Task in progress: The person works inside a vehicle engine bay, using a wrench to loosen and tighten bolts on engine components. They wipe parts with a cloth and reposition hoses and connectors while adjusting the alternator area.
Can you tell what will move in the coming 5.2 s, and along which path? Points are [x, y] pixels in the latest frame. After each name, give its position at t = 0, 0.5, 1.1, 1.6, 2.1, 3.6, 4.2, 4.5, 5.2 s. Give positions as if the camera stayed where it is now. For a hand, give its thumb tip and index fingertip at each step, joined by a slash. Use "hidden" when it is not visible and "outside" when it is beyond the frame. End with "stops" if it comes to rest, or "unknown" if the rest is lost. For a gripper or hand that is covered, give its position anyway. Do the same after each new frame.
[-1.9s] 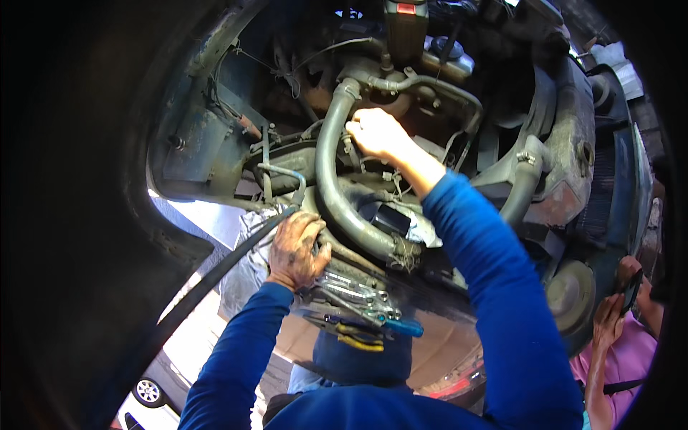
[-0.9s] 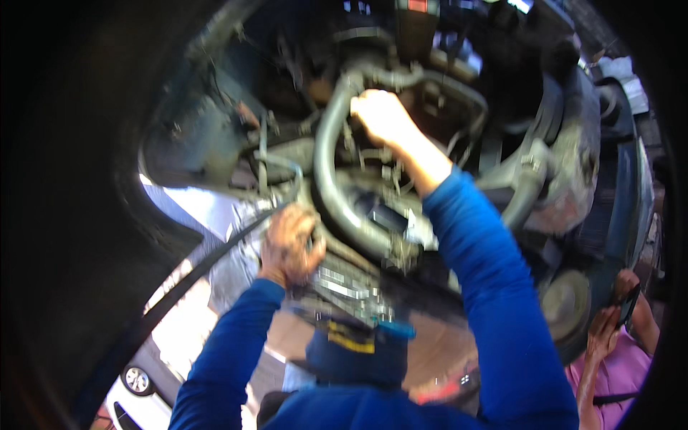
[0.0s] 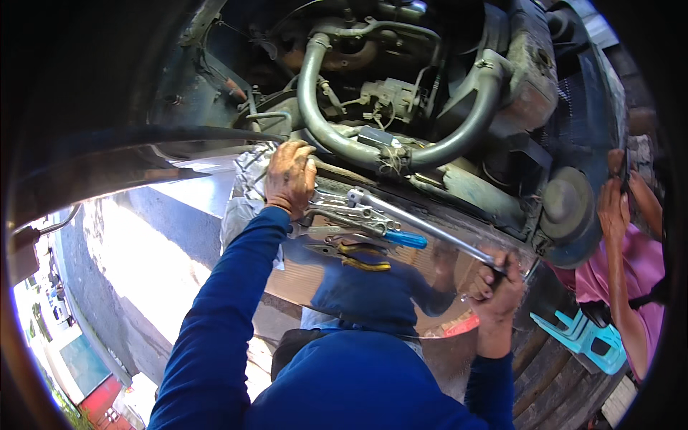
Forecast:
long chrome socket wrench: [427, 228] [433, 215] [431, 220] stops
left hand: [310, 163]/[311, 148] [317, 162]/[313, 149] [346, 112]/[339, 106] [339, 112]/[334, 113] [336, 111]/[335, 106] [328, 114]/[331, 107] [329, 113]/[331, 107] [327, 110]/[328, 104] [340, 108]/[335, 103]
right hand: [516, 250]/[501, 261] [485, 230]/[475, 236] [486, 256]/[489, 261] [485, 262]/[491, 270] [483, 263]/[491, 271] [480, 268]/[489, 275] [480, 265]/[488, 273] stops

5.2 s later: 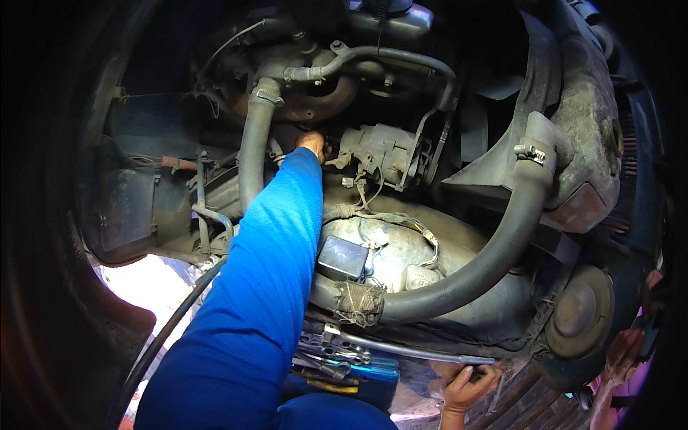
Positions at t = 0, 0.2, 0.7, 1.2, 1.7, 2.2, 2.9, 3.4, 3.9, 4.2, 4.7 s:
left hand: [325, 146]/[319, 140] [325, 151]/[316, 147] [317, 133]/[316, 136] [323, 147]/[317, 144] [322, 144]/[318, 137] [317, 129]/[324, 131] [326, 145]/[321, 145] [323, 153]/[319, 148] [328, 148]/[321, 143] [325, 148]/[321, 144] [331, 144]/[323, 140]

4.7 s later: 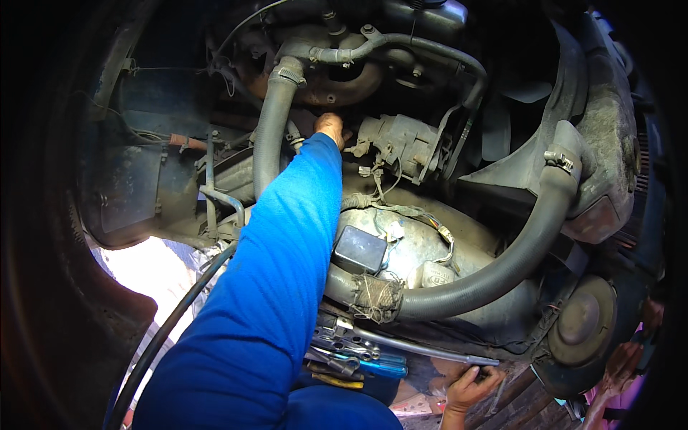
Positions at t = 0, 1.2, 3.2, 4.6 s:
grey rag: hidden hidden [213, 359] [270, 373]
left hand: [345, 132]/[337, 127] [349, 134]/[339, 129] [293, 308]/[299, 278] [230, 324]/[248, 323]
right hand: [475, 366]/[483, 371] [476, 366]/[484, 370] [382, 381]/[390, 381] [299, 325]/[286, 318]

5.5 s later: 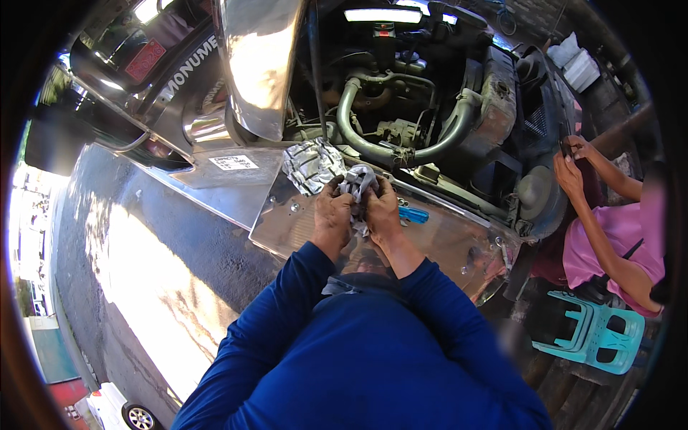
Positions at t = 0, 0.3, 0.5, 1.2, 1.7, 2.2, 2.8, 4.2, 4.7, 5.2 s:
grey rag: [358, 190] [364, 196] [358, 193] [326, 203] [395, 225] [346, 197] [374, 186] [348, 217] [427, 214] [423, 215]
left hand: [352, 197]/[346, 177] [351, 211]/[335, 190] [383, 229]/[364, 186] [320, 197]/[326, 196] [337, 179]/[335, 163] [309, 161]/[350, 176] [328, 171]/[378, 178] [370, 225]/[381, 216] [311, 170]/[311, 160] [315, 174]/[302, 156]
right hand: [364, 183]/[364, 175] [371, 189]/[369, 182] [377, 190]/[369, 186] [331, 196]/[335, 186] [415, 214]/[414, 209] [353, 194]/[357, 185] [377, 184]/[378, 173] [352, 208]/[358, 187] [448, 207]/[458, 200] [447, 174]/[447, 169]

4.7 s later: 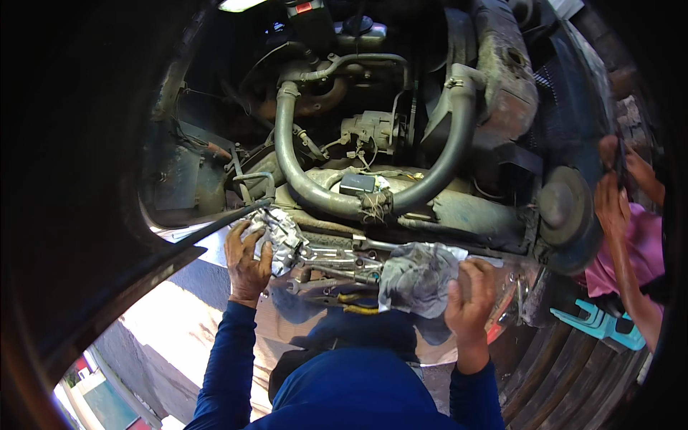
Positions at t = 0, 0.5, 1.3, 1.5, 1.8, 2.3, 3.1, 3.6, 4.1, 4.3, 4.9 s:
grey rag: [419, 278] [415, 279] [415, 279] [415, 279] [415, 279] [415, 279] [399, 319] [413, 319] stops
small steel spanner: hidden hidden hidden hidden hidden hidden [369, 262] [374, 257] [408, 279] [447, 287] hidden
small steel spanner: hidden hidden hidden hidden hidden hidden hidden [335, 268] [335, 268] [338, 271] [364, 141]
left hand: [266, 244]/[260, 231] [272, 244]/[250, 222] [270, 249]/[253, 231] [269, 248]/[251, 230] [265, 248]/[251, 227] [267, 230]/[253, 210] [341, 269]/[338, 255] [328, 279]/[331, 268] [330, 286]/[329, 270] [344, 284]/[340, 253] [363, 144]/[369, 149]
right hand: [447, 277]/[460, 262] [443, 187]/[443, 177] [407, 151]/[411, 147] [410, 157]/[414, 155] [418, 166]/[420, 160] [438, 232]/[444, 216] [413, 308]/[414, 298] [391, 265]/[395, 256] [431, 277]/[436, 270] [445, 271]/[447, 265] [414, 174]/[413, 170]

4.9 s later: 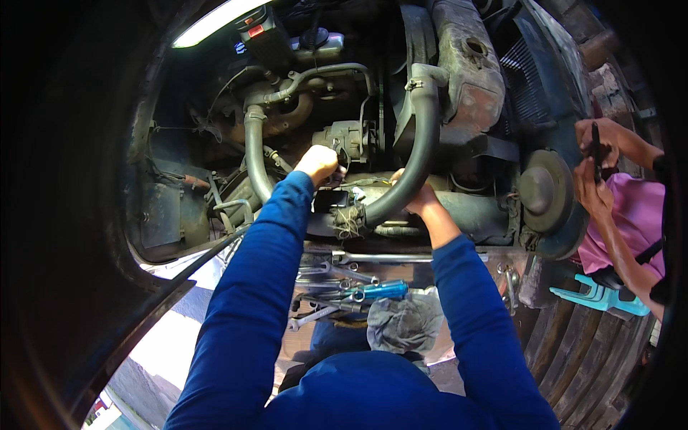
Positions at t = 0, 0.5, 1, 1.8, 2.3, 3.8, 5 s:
small steel spanner: hidden hidden hidden hidden [357, 161] [354, 112] [363, 110]
small steel spanner: [335, 154] [347, 150] [352, 151] [353, 151] [350, 149] hidden hidden
left hand: [334, 156]/[342, 160] [354, 158]/[349, 159] [351, 156]/[356, 151] [358, 160]/[354, 146] [357, 150]/[357, 149] [342, 136]/[348, 146] [337, 128]/[341, 135]
right hand: [390, 179]/[388, 175] [353, 181]/[350, 181] [353, 182]/[353, 185] [351, 188]/[350, 186] [350, 178]/[352, 179] [345, 120]/[351, 122] [354, 116]/[356, 122]

